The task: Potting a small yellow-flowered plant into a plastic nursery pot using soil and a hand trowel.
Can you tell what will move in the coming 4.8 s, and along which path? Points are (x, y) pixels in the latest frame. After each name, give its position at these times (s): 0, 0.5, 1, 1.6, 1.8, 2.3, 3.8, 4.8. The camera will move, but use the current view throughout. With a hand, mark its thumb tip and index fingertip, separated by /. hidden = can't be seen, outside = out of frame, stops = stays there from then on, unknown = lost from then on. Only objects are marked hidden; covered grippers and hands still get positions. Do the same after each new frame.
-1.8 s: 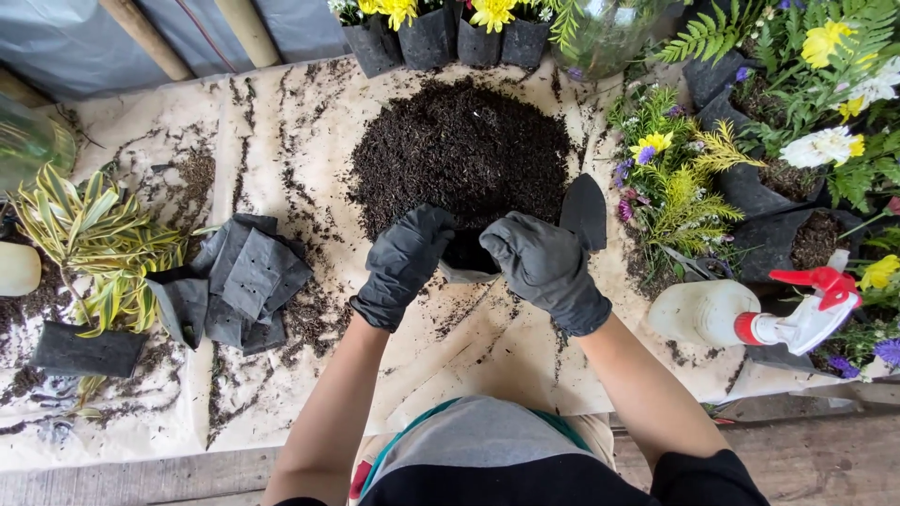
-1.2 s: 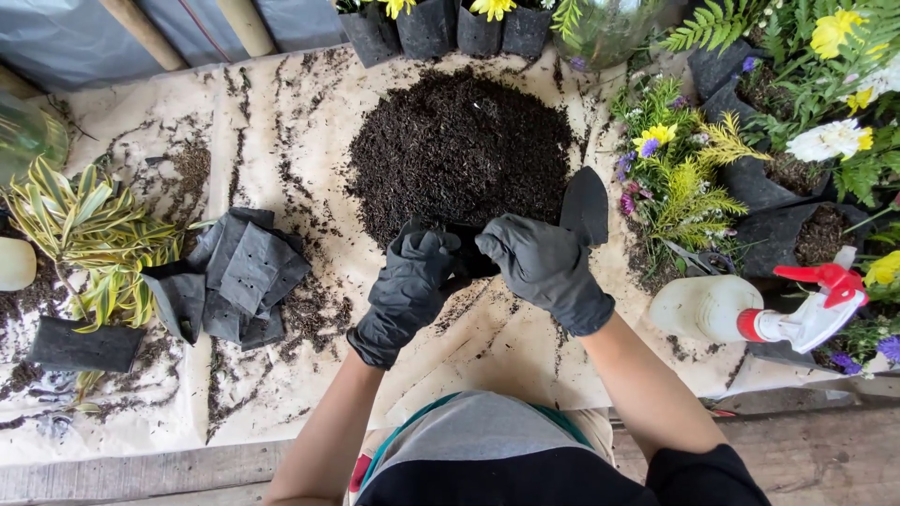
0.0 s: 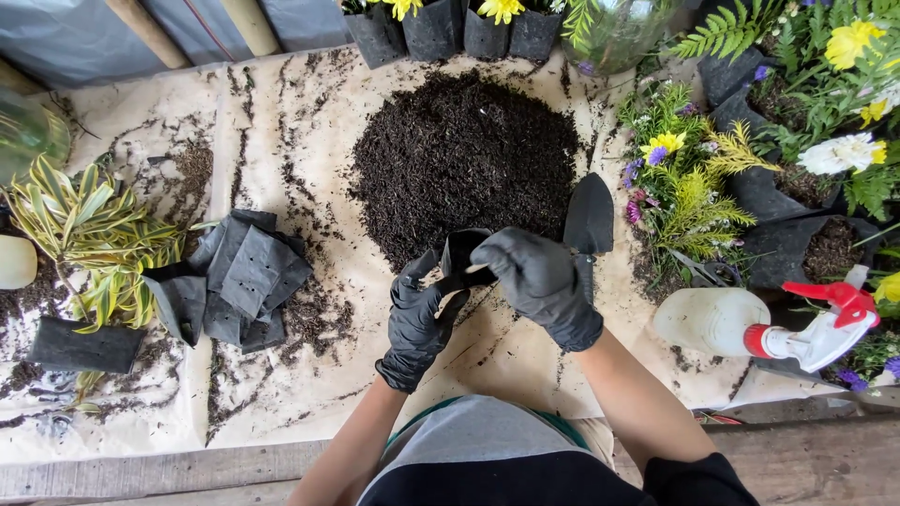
thin wooden stick: (475, 267) (484, 266) (493, 264) (465, 255) (464, 258) (388, 292) (331, 308) (331, 308)
black hand trowel: (588, 239) (588, 239) (588, 239) (588, 239) (588, 239) (588, 239) (586, 248) (585, 275)
left hand: (462, 294)/(453, 273) (467, 286)/(464, 284) (454, 279)/(453, 272) (397, 294)/(404, 283) (386, 296)/(394, 286) (355, 293)/(361, 287) (484, 277)/(442, 258) (469, 285)/(446, 244)
right hand: (474, 242)/(479, 253) (482, 232)/(504, 244) (491, 243)/(507, 260) (475, 249)/(469, 252) (467, 250)/(467, 252) (406, 331)/(401, 322) (632, 289)/(626, 273) (660, 301)/(639, 287)

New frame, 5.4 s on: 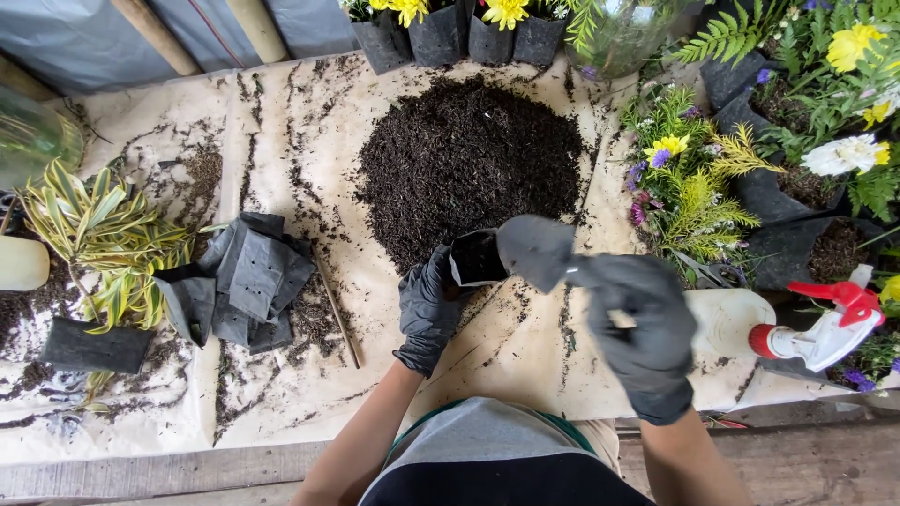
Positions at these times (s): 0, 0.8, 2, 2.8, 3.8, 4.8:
black hand trowel: (560, 264) (592, 262) (624, 285) (618, 256) (597, 264) (602, 233)
left hand: (474, 288)/(449, 239) (484, 286)/(446, 237) (477, 290)/(432, 248) (372, 214)/(348, 191) (372, 199)/(371, 182) (385, 209)/(386, 194)
right hand: (579, 288)/(586, 276) (633, 271)/(646, 275) (657, 303)/(693, 307) (620, 278)/(636, 278) (651, 285)/(663, 282) (603, 257)/(619, 255)

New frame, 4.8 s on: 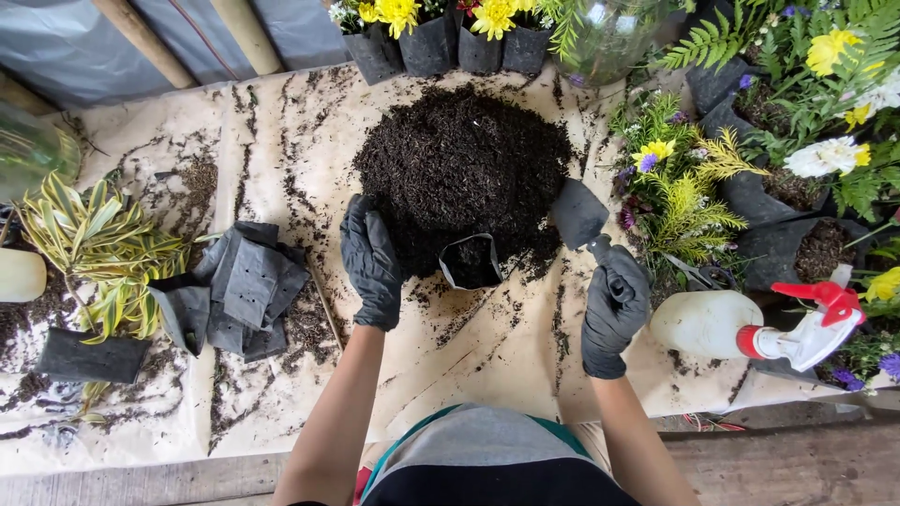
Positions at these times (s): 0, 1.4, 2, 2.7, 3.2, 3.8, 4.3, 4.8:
black hand trowel: (589, 233) (541, 275) (588, 263) (582, 204) (592, 226) (526, 271) (585, 251) (581, 237)
left hand: (378, 213)/(379, 199) (454, 252)/(446, 250) (451, 252)/(458, 248) (386, 177)/(380, 163) (385, 195)/(388, 181) (447, 264)/(436, 247) (468, 281)/(471, 257) (435, 275)/(424, 260)
right hand: (593, 258)/(609, 255) (599, 283)/(621, 275) (610, 292)/(624, 290) (598, 228)/(615, 219) (646, 247)/(657, 245) (551, 268)/(572, 255) (589, 294)/(596, 279) (576, 271)/(581, 258)

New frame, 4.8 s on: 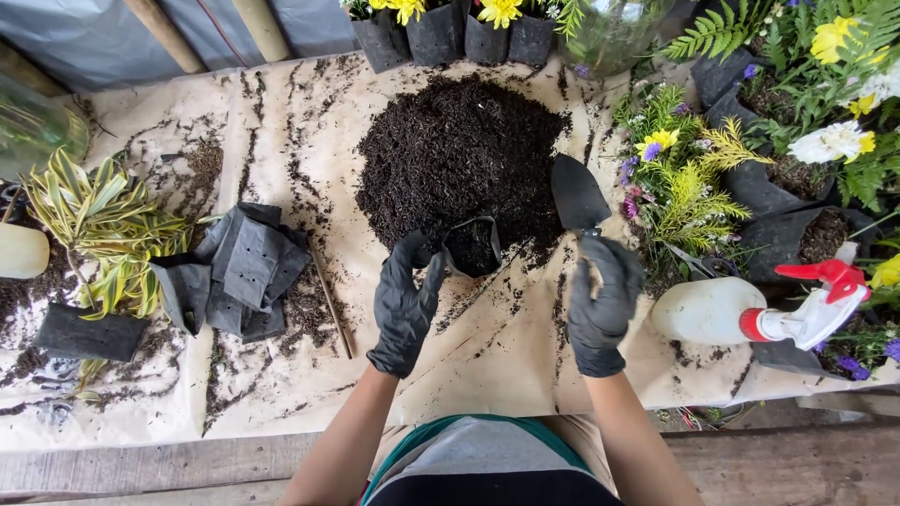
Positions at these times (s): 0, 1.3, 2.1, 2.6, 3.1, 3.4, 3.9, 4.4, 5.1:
black hand trowel: (585, 218) (586, 214) (570, 223) (565, 261) (542, 253) (564, 249) (573, 212) stops
left hand: (437, 252)/(427, 238) (477, 274)/(443, 213) (495, 276)/(451, 205) (485, 263)/(452, 212) (482, 256)/(448, 211) (483, 274)/(436, 214) (477, 261)/(478, 218) (453, 261)/(458, 259) (490, 273)/(442, 215)
right hand: (579, 253)/(584, 239) (589, 251)/(610, 208) (568, 261)/(576, 229) (598, 291)/(586, 257) (596, 285)/(549, 266) (608, 279)/(621, 287) (579, 251)/(584, 222) (506, 236)/(535, 217) (557, 274)/(552, 248)

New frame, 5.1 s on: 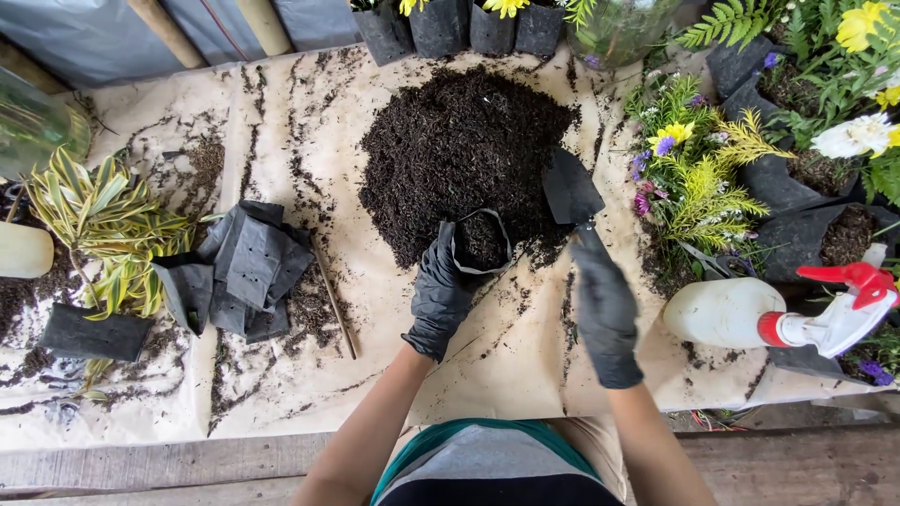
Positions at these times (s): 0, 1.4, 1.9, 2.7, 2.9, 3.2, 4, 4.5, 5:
black hand trowel: (581, 214) (585, 232) stops
yellow-green foliage sprig: (713, 202) (713, 202) (713, 202) (731, 196) (687, 223) (519, 194) (480, 197) (481, 198) (482, 206)
left hand: (496, 273)/(445, 213) (445, 249)/(431, 213) (482, 256)/(449, 208) (483, 269)/(452, 218) (490, 268)/(451, 206) (488, 270)/(453, 206) (471, 226)/(454, 181) (467, 194)/(457, 184) (428, 253)/(425, 228)
right hand: (565, 274)/(560, 248) (526, 220)/(538, 214) (504, 251)/(513, 206) (706, 222)/(724, 219) (722, 228)/(717, 213) (598, 186)/(597, 175) (504, 185)/(505, 181) (498, 178)/(501, 176) (525, 255)/(525, 245)

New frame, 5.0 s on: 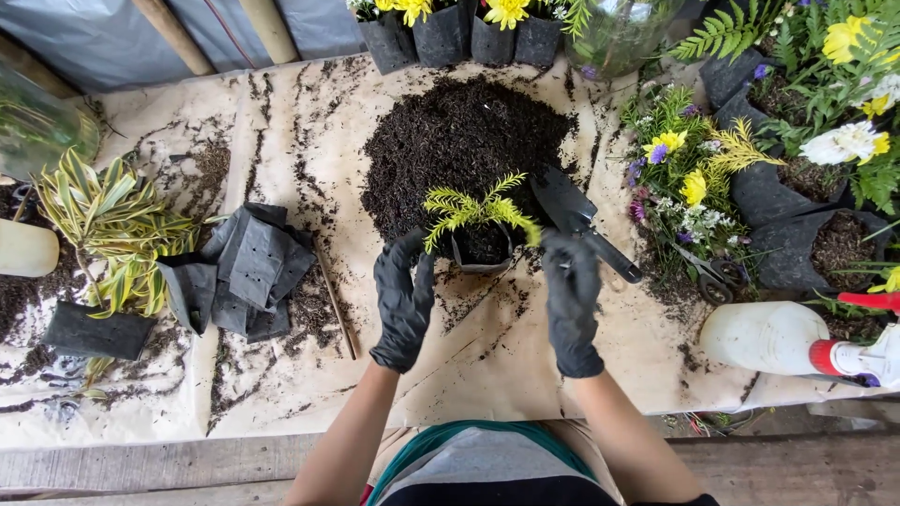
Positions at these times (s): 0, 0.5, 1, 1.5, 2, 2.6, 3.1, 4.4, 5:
yellow flower stem: (693, 187) (693, 187) (695, 194) (718, 185) (476, 242) (473, 240) (478, 240) (471, 246) (471, 246)
magenta flower stem: (638, 211) (638, 211) (638, 211) (638, 211) (638, 211) (638, 211) (638, 211) (641, 223) (558, 229)
left hand: (430, 258)/(427, 234) (390, 291)/(369, 296) (483, 264)/(463, 234) (431, 259)/(429, 233) (430, 259)/(429, 234) (450, 268)/(442, 247) (475, 260)/(446, 226) (450, 273)/(446, 249) (530, 303)/(528, 279)
right hand: (525, 262)/(524, 252) (583, 250)/(563, 230) (718, 207)/(715, 189) (672, 180)/(697, 183) (493, 224)/(499, 223) (481, 234)/(490, 214) (484, 234)/(505, 211) (666, 221)/(672, 212) (547, 268)/(557, 256)

